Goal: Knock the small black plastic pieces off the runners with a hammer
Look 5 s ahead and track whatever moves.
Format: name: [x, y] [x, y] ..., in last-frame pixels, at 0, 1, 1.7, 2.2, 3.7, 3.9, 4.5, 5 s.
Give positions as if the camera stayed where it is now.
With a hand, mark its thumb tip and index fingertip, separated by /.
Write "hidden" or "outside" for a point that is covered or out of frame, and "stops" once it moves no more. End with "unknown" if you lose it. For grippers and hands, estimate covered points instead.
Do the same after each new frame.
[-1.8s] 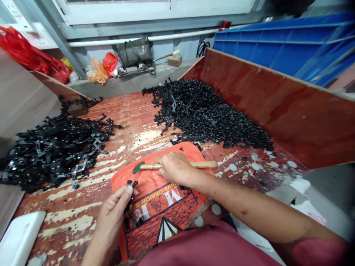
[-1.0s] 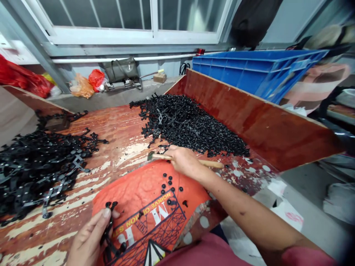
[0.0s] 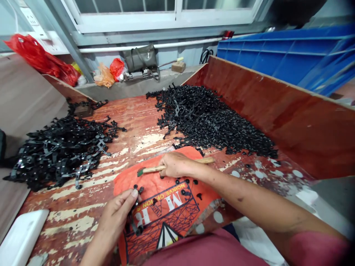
green-headed hammer with wooden handle: [159, 168] [188, 172] [179, 171] [177, 174] [201, 171] [202, 173] [199, 180] [199, 181]
black plastic runner: [135, 210] [151, 190] [150, 190] [149, 190] [161, 185] [161, 186] [165, 191] [166, 189]
left hand: [139, 192]/[139, 205] [161, 176]/[154, 188] [159, 177]/[155, 187] [158, 177]/[156, 186] [175, 179]/[174, 176] [180, 178]/[172, 176] [183, 179]/[174, 179] [178, 182]/[175, 180]
right hand: [162, 176]/[164, 176] [190, 174]/[179, 168] [185, 177]/[172, 164] [185, 181]/[170, 167] [200, 178]/[198, 178] [200, 181]/[198, 181] [202, 186]/[191, 172] [206, 188]/[193, 173]

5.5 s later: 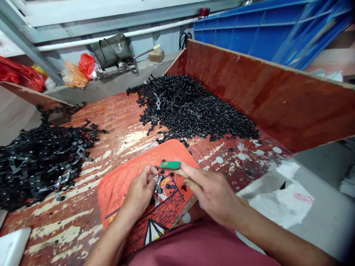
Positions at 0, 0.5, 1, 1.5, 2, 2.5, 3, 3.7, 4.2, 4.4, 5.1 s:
green-headed hammer with wooden handle: [181, 174] [177, 174] [183, 171] [183, 172] [183, 172] [186, 173] [185, 173] [154, 195] [159, 198] [153, 215] [155, 229]
black plastic runner: [158, 185] [157, 187] [108, 129] stops
small black plastic piece: hidden hidden hidden [132, 194] [135, 197] [114, 231] [126, 249] [143, 207] [146, 211] [133, 232] [132, 239]
right hand: [184, 182]/[172, 164] [182, 179]/[170, 166] [185, 174]/[176, 164] [184, 176]/[175, 165] [183, 177]/[177, 166] [183, 178]/[177, 165] [183, 179]/[175, 165] [149, 203]/[146, 211] [147, 207]/[152, 217] [151, 225]/[152, 231] [161, 235]/[146, 228]

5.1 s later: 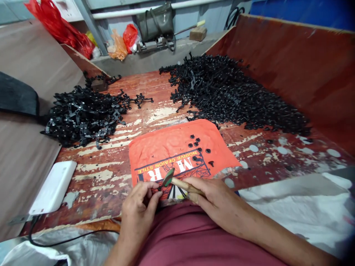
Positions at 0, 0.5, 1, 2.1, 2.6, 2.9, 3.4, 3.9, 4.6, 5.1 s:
green-headed hammer with wooden handle: [183, 185] [178, 188] [179, 182] [176, 183] [177, 185] [178, 184] [178, 183] [179, 179] [176, 184] [177, 181]
small black plastic piece: [158, 190] [161, 191] [161, 191] [162, 192] [156, 188] [155, 188] [157, 182] [159, 185] stops
left hand: [159, 191]/[158, 190] [159, 192]/[159, 192] [159, 195]/[160, 197] [157, 198]/[165, 195] [156, 191]/[154, 193] [157, 190]/[155, 184] [154, 185]/[157, 181] [157, 189]/[155, 186] stops
right hand: [189, 191]/[174, 182] [188, 194]/[170, 179] [187, 191]/[168, 176] [188, 191]/[168, 175] [186, 191]/[169, 176] [186, 191]/[168, 176] [187, 188]/[170, 173] stops

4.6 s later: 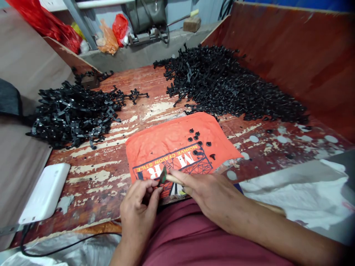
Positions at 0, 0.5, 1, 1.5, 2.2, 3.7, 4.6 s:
green-headed hammer with wooden handle: [177, 180] [178, 178] [180, 174] [175, 181] [213, 159] [237, 134] [212, 110]
small black plastic piece: [159, 185] [158, 184] [158, 179] [157, 178] hidden hidden hidden
black plastic runner: hidden hidden hidden hidden hidden [189, 90] [191, 140]
left hand: [158, 188]/[156, 186] [158, 189]/[156, 186] [154, 182]/[154, 180] [153, 176]/[152, 183] [155, 184]/[157, 180] [200, 81]/[193, 79] [193, 142]/[192, 120]
right hand: [189, 184]/[170, 169] [187, 183]/[170, 168] [189, 181]/[170, 167] [191, 185]/[169, 169] [221, 166]/[205, 148] [238, 137]/[225, 127] [209, 122]/[210, 122]

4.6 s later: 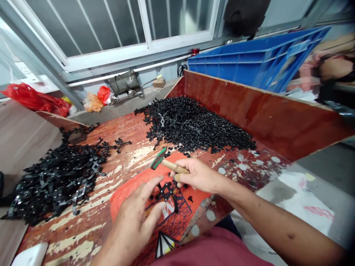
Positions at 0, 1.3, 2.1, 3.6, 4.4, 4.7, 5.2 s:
green-headed hammer with wooden handle: [175, 168] [161, 189] [162, 185] [165, 179] [153, 193] [152, 194] [157, 201]
black plastic runner: [165, 193] [153, 211] [101, 230] [157, 202] [150, 214] [148, 219] [158, 233]
left hand: [163, 201]/[162, 179] [150, 206]/[152, 193] [87, 220]/[87, 215] [153, 204]/[151, 186] [153, 206]/[155, 201] [149, 205]/[151, 219] [154, 211]/[163, 212]
right hand: [174, 179]/[175, 179] [158, 198]/[163, 201] [155, 195]/[162, 198] [159, 188]/[161, 186] [153, 203]/[156, 204] [150, 206]/[152, 204] [153, 211]/[158, 212]

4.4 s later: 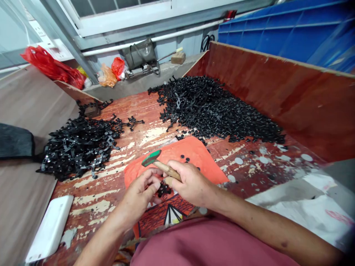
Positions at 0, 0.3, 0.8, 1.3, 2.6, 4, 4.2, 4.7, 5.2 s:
green-headed hammer with wooden handle: [167, 170] [166, 170] [171, 178] [171, 178] [183, 173] [172, 173] [175, 165] [198, 168] [208, 156]
black plastic runner: [163, 188] [161, 192] [171, 205] [165, 196] [154, 179] [155, 180] [155, 180] [174, 173] [165, 157]
left hand: [168, 181]/[169, 177] [163, 180]/[163, 192] [169, 185]/[176, 189] [169, 188]/[171, 198] [158, 173]/[155, 184] [158, 174]/[155, 185] [157, 172]/[155, 183] [174, 162]/[172, 155] [174, 158]/[169, 163]
right hand: [167, 179]/[170, 180] [164, 181]/[166, 180] [167, 186]/[173, 187] [163, 192]/[165, 189] [189, 179]/[176, 167] [180, 176]/[166, 163] [181, 171]/[169, 158] [192, 177]/[190, 173] [201, 165]/[200, 164]

